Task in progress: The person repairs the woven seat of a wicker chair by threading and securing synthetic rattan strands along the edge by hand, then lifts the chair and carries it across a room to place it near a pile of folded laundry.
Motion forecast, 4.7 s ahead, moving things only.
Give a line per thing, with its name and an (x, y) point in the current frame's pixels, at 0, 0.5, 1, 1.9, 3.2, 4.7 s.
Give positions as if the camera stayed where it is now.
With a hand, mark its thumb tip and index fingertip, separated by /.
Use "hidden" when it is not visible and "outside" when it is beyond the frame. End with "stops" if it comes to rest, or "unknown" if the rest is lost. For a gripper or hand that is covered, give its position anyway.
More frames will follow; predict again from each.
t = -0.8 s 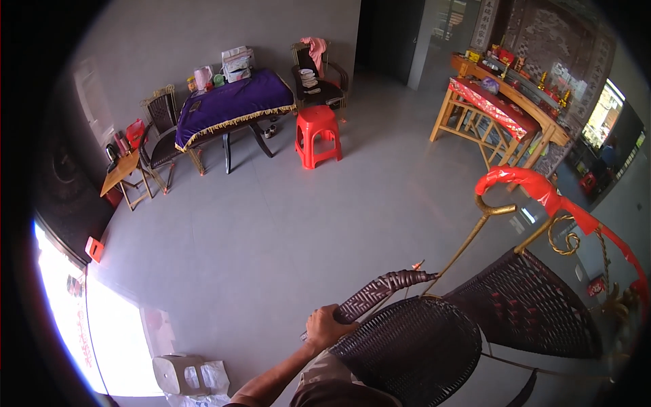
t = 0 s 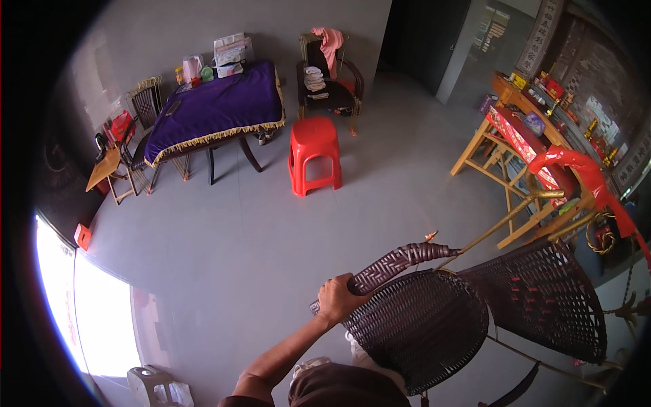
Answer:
dark wicker chair with red-wrapped top rail: (473, 310) (467, 191) (453, 133) (444, 154) (426, 123) (423, 126)
left hand: (370, 292)/(352, 289) (391, 202)/(376, 203) (403, 143)/(391, 140) (416, 157)/(403, 151) (322, 185)/(323, 189) (338, 158)/(339, 161)
right hand: (480, 404)/(490, 398) (505, 296)/(510, 295) (501, 218)/(507, 218) (485, 203)/(488, 205) (414, 158)/(419, 153) (428, 157)/(435, 159)

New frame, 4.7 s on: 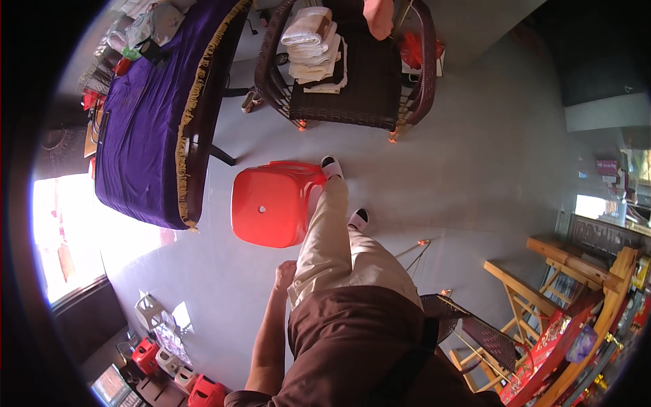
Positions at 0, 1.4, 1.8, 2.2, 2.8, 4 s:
stack of folded laundry: (314, 50) (314, 50) (314, 50) (321, 66) (318, 61) (353, 48)
left hand: (295, 264)/(299, 262) (242, 121)/(247, 120) (291, 21)/(283, 25) (325, 50)/(300, 38) (318, 66)/(289, 55) (378, 93)/(350, 77)
right hand: (423, 318)/(433, 320) (402, 214)/(401, 218) (382, 165)/(382, 171) (359, 90)/(354, 97) (356, 77)/(346, 83) (374, 73)/(360, 82)

